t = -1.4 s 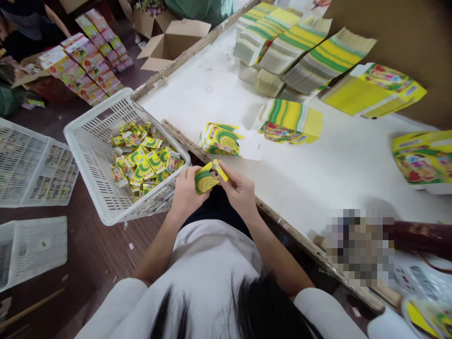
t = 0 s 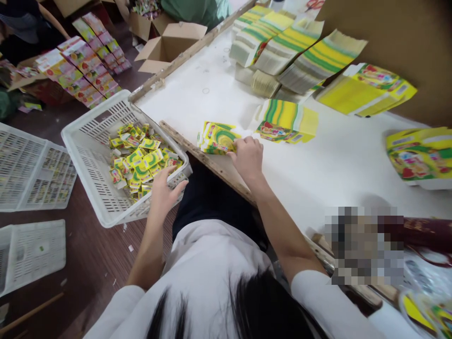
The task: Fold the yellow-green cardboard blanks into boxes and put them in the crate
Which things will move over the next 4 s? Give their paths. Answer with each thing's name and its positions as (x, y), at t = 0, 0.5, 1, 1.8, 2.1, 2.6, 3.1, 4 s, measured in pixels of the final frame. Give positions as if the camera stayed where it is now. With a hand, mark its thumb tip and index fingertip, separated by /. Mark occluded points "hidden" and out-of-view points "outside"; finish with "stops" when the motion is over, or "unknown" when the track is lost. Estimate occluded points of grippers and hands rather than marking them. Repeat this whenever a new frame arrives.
yellow-green cardboard box: (225, 139) (192, 161) (182, 169) (202, 167) (204, 174) (212, 180) (206, 176) (197, 174)
left hand: (185, 181)/(176, 167) (186, 156)/(204, 147) (163, 166)/(190, 150) (180, 173)/(170, 153) (210, 188)/(202, 165) (214, 193)/(210, 175) (207, 188)/(201, 169) (199, 187)/(189, 166)
right hand: (227, 148)/(232, 145) (207, 176)/(207, 168) (197, 185)/(203, 184) (218, 172)/(214, 174) (212, 182)/(212, 168) (213, 183)/(204, 164) (216, 183)/(208, 173) (203, 179)/(199, 151)

